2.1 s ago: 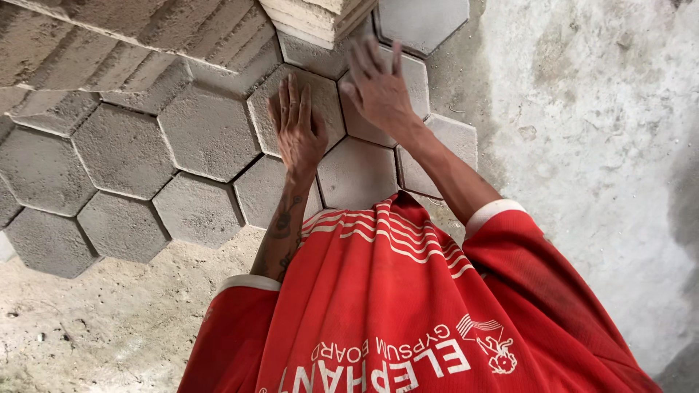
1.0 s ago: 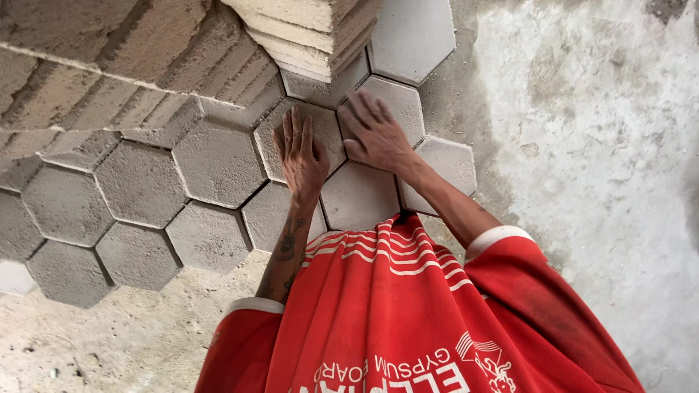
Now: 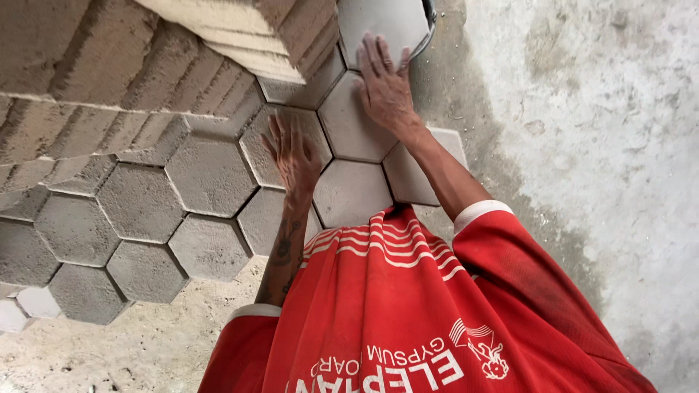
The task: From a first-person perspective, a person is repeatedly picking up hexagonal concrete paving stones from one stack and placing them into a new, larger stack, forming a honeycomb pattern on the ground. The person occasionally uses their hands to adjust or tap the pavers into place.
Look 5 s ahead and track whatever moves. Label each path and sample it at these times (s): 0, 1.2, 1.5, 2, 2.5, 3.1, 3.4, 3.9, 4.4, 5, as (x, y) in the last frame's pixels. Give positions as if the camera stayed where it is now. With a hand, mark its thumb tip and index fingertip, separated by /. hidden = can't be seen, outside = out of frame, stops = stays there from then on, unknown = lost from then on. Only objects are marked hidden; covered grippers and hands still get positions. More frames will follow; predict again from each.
left hand: (303, 139)/(295, 116) (349, 101)/(340, 73) (351, 111)/(342, 87) (316, 167)/(308, 146) (244, 252)/(229, 236) (200, 297)/(176, 278) (186, 309)/(158, 298) (169, 311)/(152, 297) (163, 315)/(148, 300) (143, 314)/(128, 300)
right hand: (356, 76)/(361, 44) (419, 67)/(451, 56) (418, 131)/(445, 103) (370, 162)/(386, 134) (306, 202)/(328, 166) (259, 242)/(285, 216) (203, 279)/(197, 252) (207, 322)/(185, 293) (222, 334)/(196, 312) (193, 247)/(200, 219)

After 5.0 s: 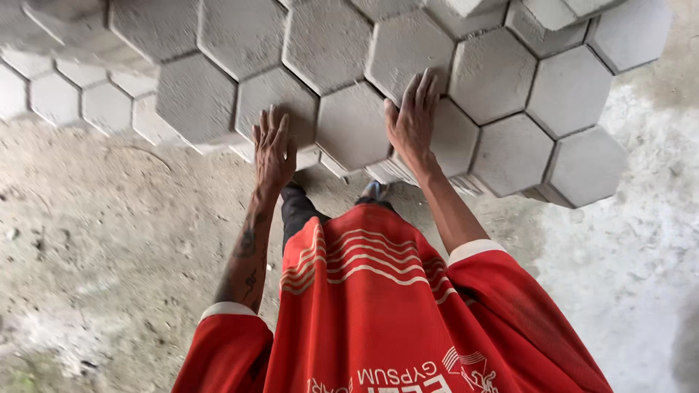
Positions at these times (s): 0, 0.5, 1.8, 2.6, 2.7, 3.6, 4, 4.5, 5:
left hand: (291, 137)/(286, 115) (261, 81)/(251, 50) (228, 52)/(211, 23) (255, 43)/(250, 9) (256, 40)/(249, 8) (192, 62)/(189, 41) (186, 70)/(186, 48) (148, 173)/(148, 155) (178, 157)/(182, 141)
right hand: (387, 100)/(419, 76) (287, 81)/(308, 48) (280, 24)/outside (313, 42)/(333, 6) (305, 53)/(328, 16) (257, 38)/(276, 28) (240, 61)/(261, 27) (171, 185)/(183, 164) (229, 154)/(257, 147)

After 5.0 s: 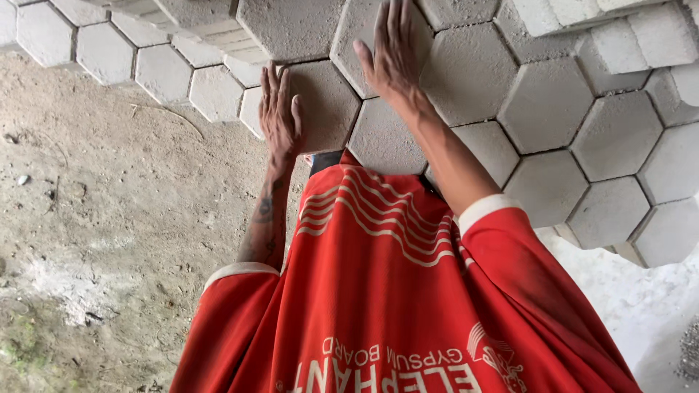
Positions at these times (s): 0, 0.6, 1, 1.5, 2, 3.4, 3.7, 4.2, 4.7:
left hand: (296, 97)/(286, 69) (280, 61)/(266, 26) (310, 24)/outside outside outside (402, 34)/(391, 41) (440, 66)/(460, 6) (424, 31)/outside outside
right hand: (358, 42)/(386, 3) (342, 112)/(347, 58) (362, 26)/outside (451, 32)/(447, 14) outside outside outside outside outside

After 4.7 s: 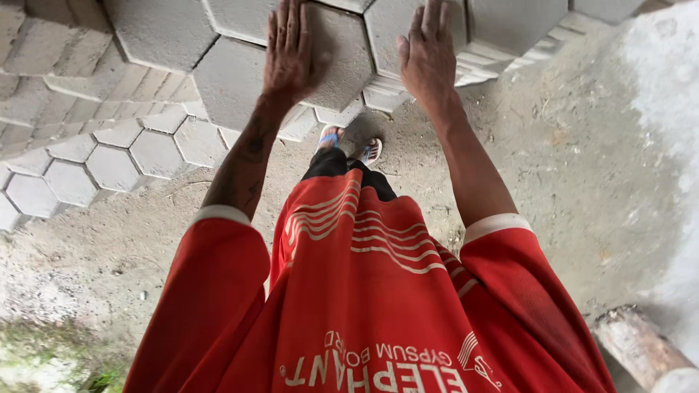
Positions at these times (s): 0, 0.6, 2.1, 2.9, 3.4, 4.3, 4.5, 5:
left hand: (328, 54)/(303, 5) (330, 80)/(344, 63) outside (414, 65)/(419, 3) (439, 114)/(450, 85) outside outside outside
right hand: (399, 35)/(419, 5) (392, 23)/(416, 2) (443, 12)/outside (483, 52)/(516, 33) (512, 40)/(542, 17) outside outside (611, 4)/outside

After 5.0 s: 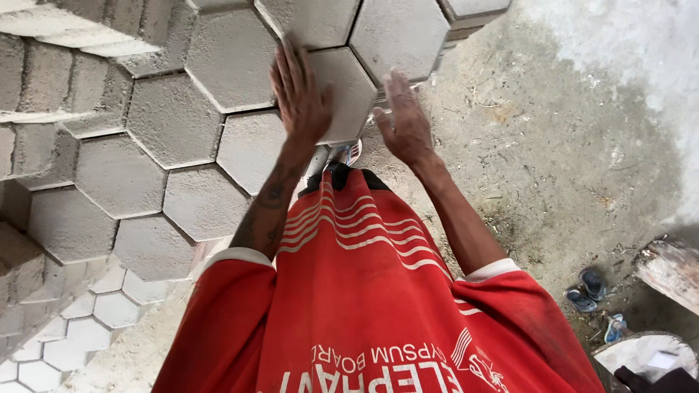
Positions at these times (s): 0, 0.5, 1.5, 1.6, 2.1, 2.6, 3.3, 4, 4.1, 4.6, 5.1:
left hand: (332, 79)/(299, 48) (347, 144)/(331, 109) (340, 59)/(317, 34) (339, 61)/(315, 37) outside outside outside outside outside outside outside
right hand: (377, 109)/(387, 75) (393, 128)/(394, 110) (388, 35)/(394, 35) (390, 20)/(399, 30) outside outside outside outside outside outside outside

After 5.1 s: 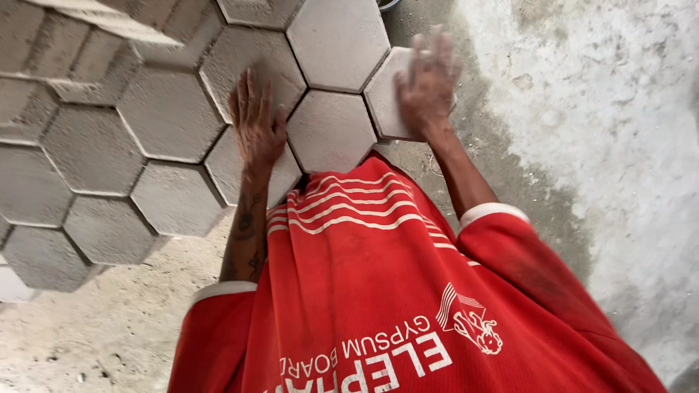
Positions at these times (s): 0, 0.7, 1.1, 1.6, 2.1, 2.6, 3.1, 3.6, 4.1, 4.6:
left hand: (283, 105)/(269, 80) (289, 205)/(270, 185) (278, 234)/(256, 216) (287, 251)/(266, 236) (294, 239)/(277, 227) (292, 184)/(286, 159) (309, 161)/(285, 145) (294, 142)/(291, 136) (241, 89)/(242, 74) (246, 2)/outside
right hand: (398, 65)/(421, 31) (315, 171)/(304, 148) (304, 215)/(293, 184) (332, 212)/(311, 195) (331, 202)/(315, 185) (333, 186)/(322, 167) (346, 137)/(352, 94) (349, 137)/(352, 95) (329, 127)/(350, 92) (315, 98)/(349, 88)

